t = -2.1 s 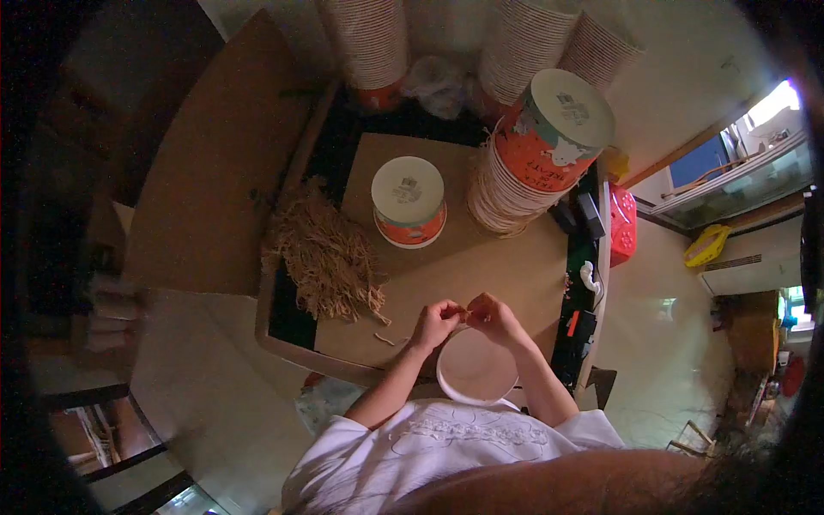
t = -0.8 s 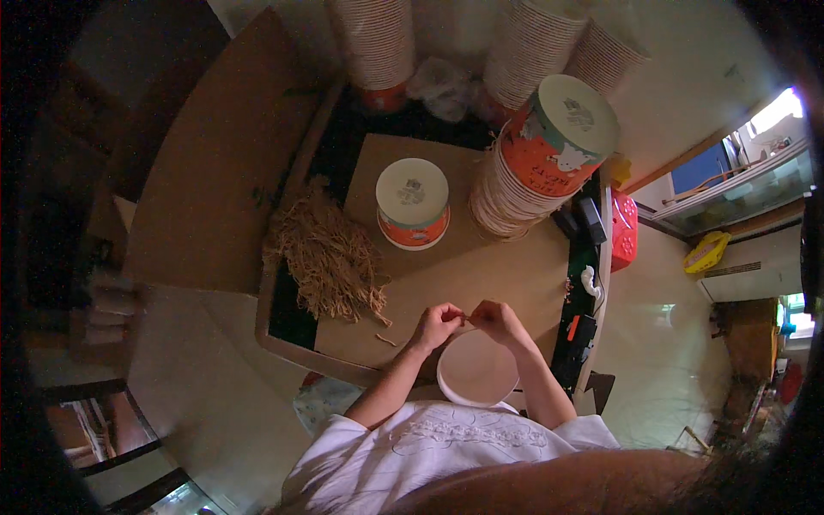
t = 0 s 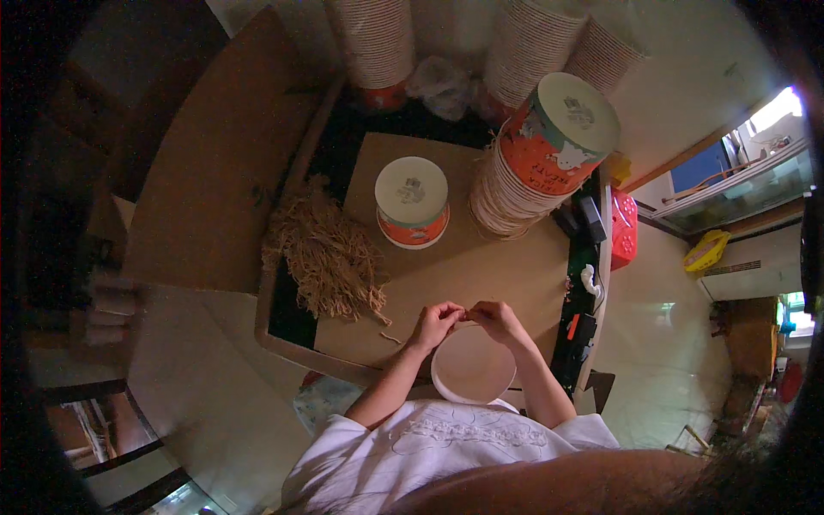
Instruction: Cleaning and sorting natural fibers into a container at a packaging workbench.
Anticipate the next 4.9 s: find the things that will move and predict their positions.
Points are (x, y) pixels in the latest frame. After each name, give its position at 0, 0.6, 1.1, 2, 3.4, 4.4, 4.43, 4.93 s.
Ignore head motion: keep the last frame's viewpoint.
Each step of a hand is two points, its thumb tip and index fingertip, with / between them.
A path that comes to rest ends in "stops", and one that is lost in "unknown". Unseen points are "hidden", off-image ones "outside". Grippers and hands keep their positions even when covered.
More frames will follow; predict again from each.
orange printed paper bucket: (474, 364) (473, 365) (472, 364) (474, 364) (469, 367) (465, 355) (465, 349) (452, 336)
tan twine strand: (465, 314) (466, 311) (466, 308) (479, 297) (464, 313) (445, 297) (444, 297) (506, 327)
left hand: (461, 313)/(466, 311) (461, 302)/(461, 304) (464, 301)/(465, 302) (474, 290)/(475, 289) (468, 309)/(467, 308) (438, 312)/(432, 303) (431, 317)/(424, 306) (411, 329)/(411, 325)
right hand: (473, 315)/(471, 316) (474, 315)/(473, 317) (473, 308)/(473, 310) (484, 292)/(481, 299) (476, 312)/(476, 320) (494, 317)/(493, 321) (498, 316)/(496, 319) (591, 307)/(584, 307)

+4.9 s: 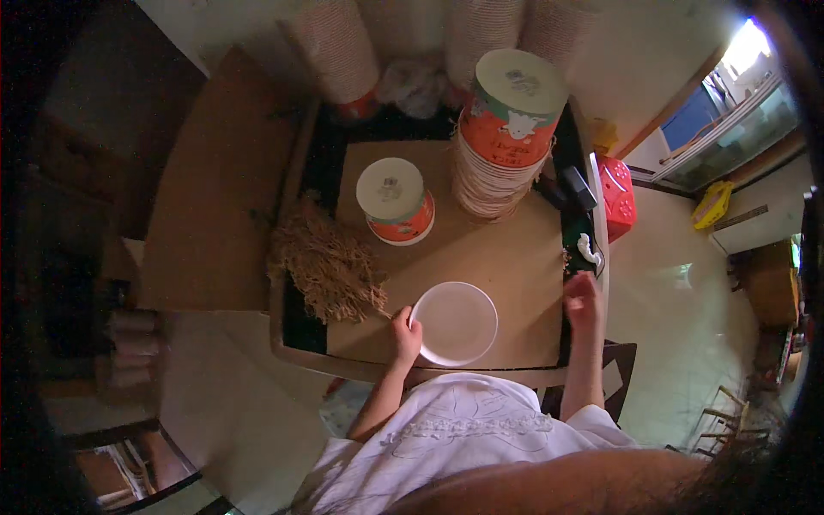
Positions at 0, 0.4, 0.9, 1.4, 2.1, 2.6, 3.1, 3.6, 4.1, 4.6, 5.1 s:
orange printed paper bucket: (455, 323) (456, 324) (465, 328) (468, 327) (474, 329) (476, 340) (477, 347) stops
tan twine strand: (502, 305) (558, 322) (451, 315) (439, 307) (443, 320) (464, 316) stops
left hand: (414, 321)/(413, 317) (424, 312)/(418, 294) (431, 308)/(427, 302) (426, 305)/(431, 296) (434, 298)/(434, 299) (449, 286)/(458, 292) (464, 303)/(465, 304) (461, 303)/(461, 303) (448, 310)/(446, 308) (458, 309)/(459, 303) (462, 309)/(461, 305)
right hand: (590, 276)/(582, 276) (637, 280)/(634, 278) (454, 315)/(455, 315) (449, 311)/(448, 309) (447, 336)/(446, 332) (454, 297)/(465, 297) (467, 293)/(468, 297) stops

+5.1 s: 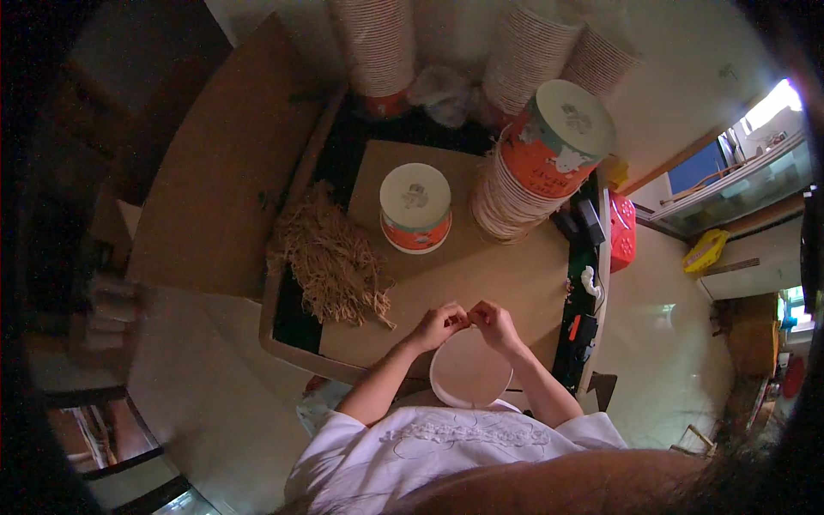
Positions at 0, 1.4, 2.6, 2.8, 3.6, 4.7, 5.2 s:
tan twine strand: (470, 335) (465, 327) (461, 326) (461, 327) (468, 343) (472, 354) (468, 354)
left hand: (465, 326)/(465, 322) (459, 320)/(465, 318) (455, 314)/(457, 318) (454, 317)/(457, 320) (455, 318)/(458, 312) (446, 308)/(449, 307) (462, 325)/(455, 305)

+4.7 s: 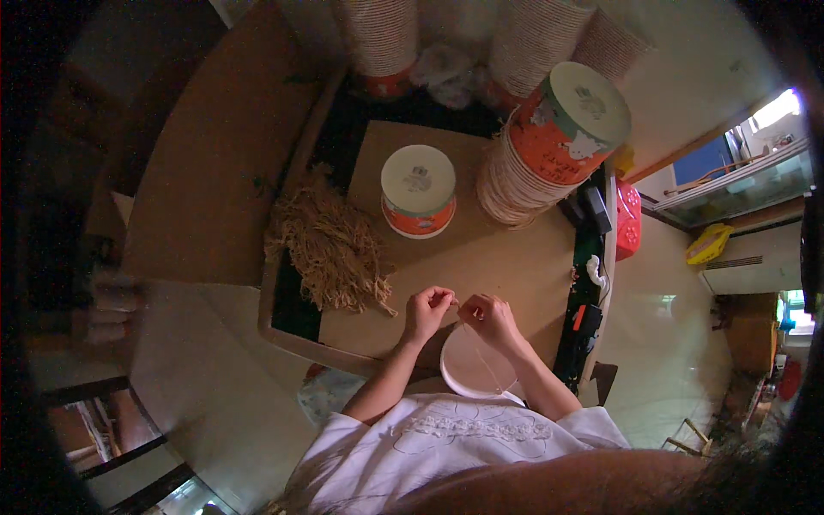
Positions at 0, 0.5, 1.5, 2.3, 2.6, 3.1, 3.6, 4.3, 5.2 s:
left hand: (449, 296)/(452, 294) (465, 314)/(458, 292) (450, 304)/(452, 299) (450, 295)/(444, 294) (445, 286)/(447, 286) (462, 290)/(461, 290) stops
right hand: (464, 312)/(468, 312) (464, 304)/(463, 303) (465, 304)/(465, 305) (467, 309)/(467, 306) (472, 301)/(474, 304) (471, 294)/(468, 298) (475, 304)/(473, 307) (475, 303)/(472, 313) (479, 310)/(476, 315)

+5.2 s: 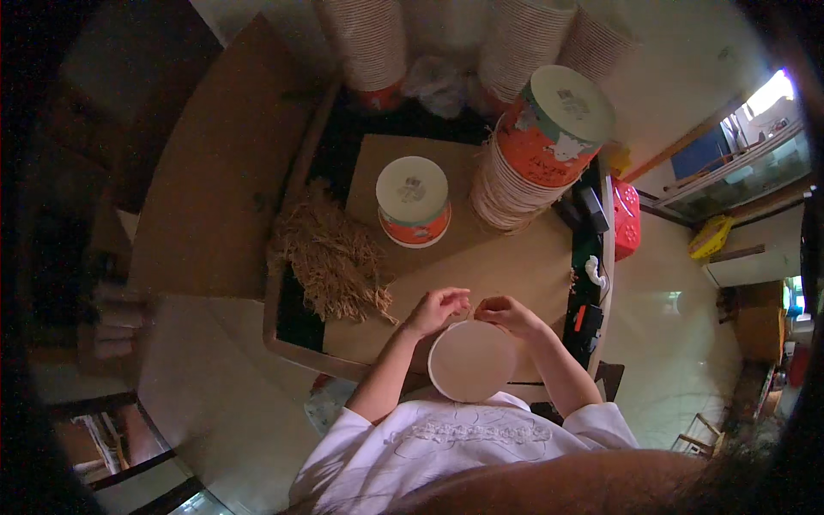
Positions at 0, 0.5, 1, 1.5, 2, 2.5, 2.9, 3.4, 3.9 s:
orange printed paper bucket: (471, 360) (468, 361) (469, 362) (469, 362) (468, 364) (469, 356) (464, 344) (489, 317) (635, 200)
tan twine strand: (471, 342) (468, 344) (468, 345) (467, 346) (466, 346) (475, 314) (438, 314) (505, 310) hidden
left hand: (461, 300)/(466, 300) (469, 305)/(472, 306) (470, 306)/(473, 309) (471, 306)/(474, 310) (469, 307)/(468, 307) (458, 304)/(457, 300) (446, 304)/(444, 307) (479, 344)/(479, 333) (505, 236)/(496, 224)
right hand: (478, 315)/(475, 320) (476, 312)/(474, 318) (477, 310)/(474, 314) (478, 310)/(474, 315) (480, 315)/(477, 321) (505, 327)/(504, 328) (492, 324)/(488, 323) (528, 315)/(516, 282) (691, 263)/(708, 237)

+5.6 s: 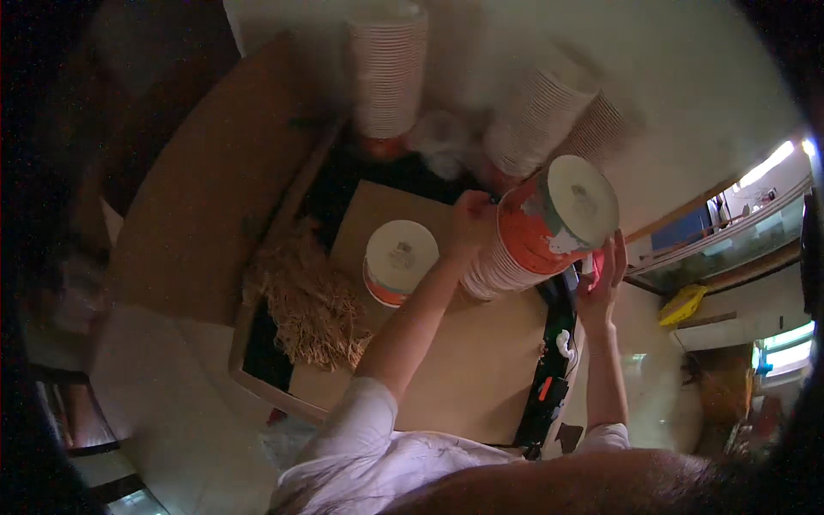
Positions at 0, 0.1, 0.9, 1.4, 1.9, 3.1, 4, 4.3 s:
orange printed paper bucket: (400, 261) (400, 261) (401, 264) (397, 266) (409, 265) (442, 346) (458, 365) (449, 366)
tan twine strand: hidden hidden hidden hidden hidden hidden (356, 313) (364, 372)
left hand: (495, 208)/(491, 201) (490, 216)/(485, 207) (360, 258)/(359, 262) (361, 263)/(354, 268) (371, 271)/(366, 274) (348, 304)/(353, 302) (356, 294)/(353, 295) (367, 390)/(369, 391)
right hand: (597, 274)/(605, 243) (579, 293)/(589, 264) (456, 286)/(438, 288) (439, 284)/(438, 289) (454, 279)/(456, 279) (486, 371)/(484, 367) (489, 401)/(486, 397) (432, 411)/(424, 408)

